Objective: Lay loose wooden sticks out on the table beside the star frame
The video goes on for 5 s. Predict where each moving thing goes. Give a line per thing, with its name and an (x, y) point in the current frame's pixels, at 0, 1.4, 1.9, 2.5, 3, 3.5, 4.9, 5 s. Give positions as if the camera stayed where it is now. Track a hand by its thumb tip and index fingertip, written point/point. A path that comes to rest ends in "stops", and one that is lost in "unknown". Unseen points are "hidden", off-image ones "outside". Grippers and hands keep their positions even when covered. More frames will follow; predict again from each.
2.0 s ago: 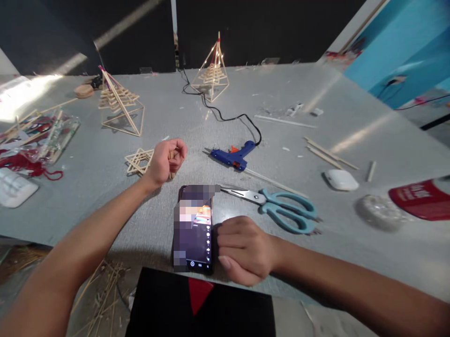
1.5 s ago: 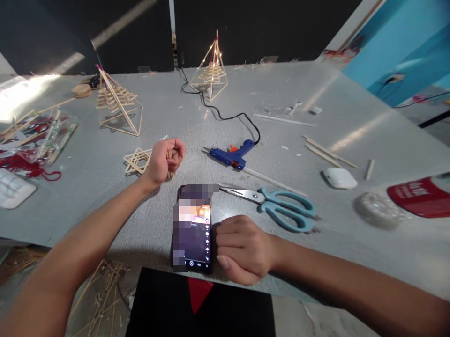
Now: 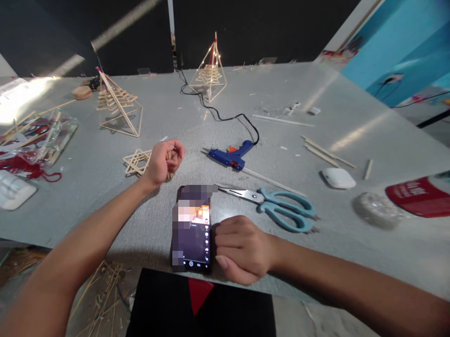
bunch of short wooden sticks: (169, 161) (170, 161) (168, 161) (169, 160) (172, 161) (173, 162) (169, 152) (169, 150)
left hand: (176, 147)/(180, 158) (176, 147)/(180, 158) (174, 147)/(181, 160) (174, 143)/(180, 158) (176, 146)/(182, 165) (176, 148)/(182, 164) (178, 138)/(182, 127) (175, 136)/(179, 125)
right hand: (217, 257)/(235, 268) (218, 244)/(199, 242) (219, 255)/(213, 261) (222, 252)/(218, 262) (224, 251)/(222, 261) (223, 251)/(221, 260) (230, 237)/(225, 252) (230, 236)/(224, 251)

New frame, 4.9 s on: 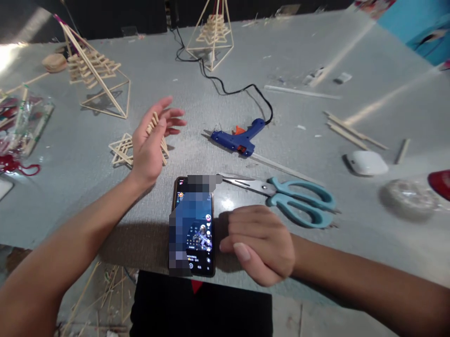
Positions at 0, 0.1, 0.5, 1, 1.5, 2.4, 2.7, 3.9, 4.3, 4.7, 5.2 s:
bunch of short wooden sticks: (159, 137) (159, 134) (158, 135) (160, 138) (152, 137) (159, 136) (164, 135) (165, 137) (163, 136) (156, 136) (155, 145)
left hand: (169, 117)/(174, 102) (165, 114)/(170, 99) (165, 114)/(165, 98) (171, 123)/(179, 117) (166, 128)/(171, 132) (171, 131)/(176, 137) (174, 125)/(179, 119) (177, 129)/(184, 124) (177, 128)/(184, 126) (170, 131)/(177, 136) (171, 121)/(161, 152)

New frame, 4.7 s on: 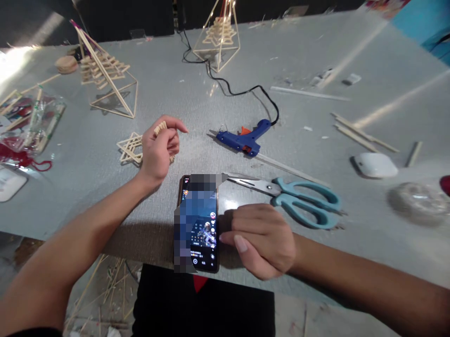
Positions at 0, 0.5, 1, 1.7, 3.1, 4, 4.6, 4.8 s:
bunch of short wooden sticks: (163, 135) (162, 144) (167, 139) (169, 133) (175, 139) (166, 134) (165, 140) (166, 141)
left hand: (177, 130)/(183, 135) (178, 120)/(168, 150) (183, 130)/(181, 138) (182, 122)/(187, 113) (180, 119)/(193, 121) (175, 116)/(184, 123) (155, 111)/(168, 143) (161, 115)/(165, 144)
right hand: (236, 237)/(226, 250) (234, 236)/(225, 250) (232, 235)/(227, 251) (232, 236)/(216, 243) (233, 235)/(214, 239) stops

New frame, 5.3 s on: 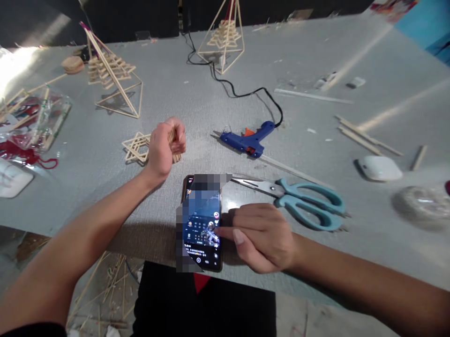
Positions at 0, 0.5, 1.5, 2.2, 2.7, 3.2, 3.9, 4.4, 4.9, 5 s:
left hand: (171, 117)/(175, 141) (173, 117)/(182, 131) (173, 117)/(188, 129) (173, 117)/(190, 129) (174, 114)/(185, 134) (175, 115)/(176, 141) (170, 115)/(180, 134) (176, 116)/(185, 147) (170, 119)/(168, 149) (171, 118)/(169, 147)
right hand: (235, 233)/(217, 236) (236, 233)/(217, 235) (220, 241)/(199, 231) (231, 250)/(208, 243) (233, 251)/(210, 243) (232, 249)/(210, 242) (224, 220)/(212, 223) (232, 236)/(210, 231) (225, 248)/(205, 242) (223, 249)/(203, 241)

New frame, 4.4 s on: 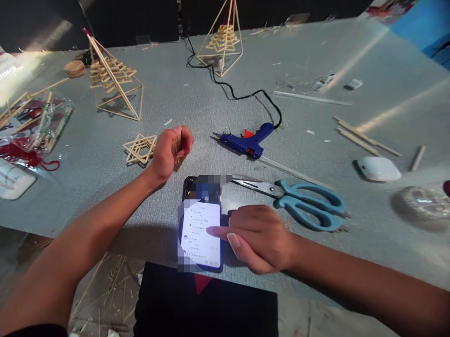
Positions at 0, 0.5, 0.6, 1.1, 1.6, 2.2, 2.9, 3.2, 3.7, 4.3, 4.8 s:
left hand: (177, 118)/(186, 149) (171, 121)/(170, 150) (172, 120)/(170, 149) (170, 117)/(176, 141) (176, 117)/(184, 133) (180, 121)/(190, 138) (176, 118)/(188, 135) (184, 121)/(192, 139) stops
right hand: (233, 236)/(211, 232) (226, 248)/(206, 242) (224, 250)/(205, 242) (226, 236)/(204, 227) (223, 248)/(199, 234) (224, 246)/(202, 233) (228, 237)/(206, 228) (225, 239)/(205, 231) (223, 223)/(206, 216) (220, 246)/(202, 233) (219, 240)/(198, 221)

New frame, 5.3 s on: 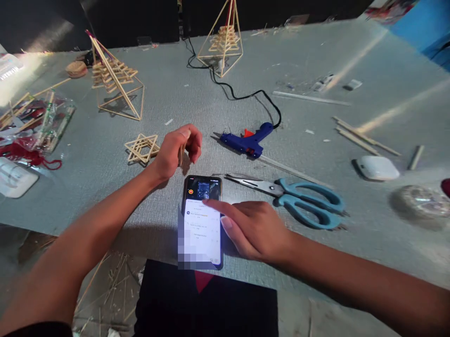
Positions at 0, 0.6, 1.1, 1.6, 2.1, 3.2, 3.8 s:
bunch of short wooden sticks: (184, 157) (181, 154) (177, 149) (177, 150) (182, 154) (176, 148) (176, 149)
left hand: (188, 124)/(196, 144) (183, 120)/(195, 145) (177, 117)/(191, 142) (180, 117)/(192, 146) (189, 120)/(196, 150) (178, 116)/(190, 146) (179, 115)/(192, 147)

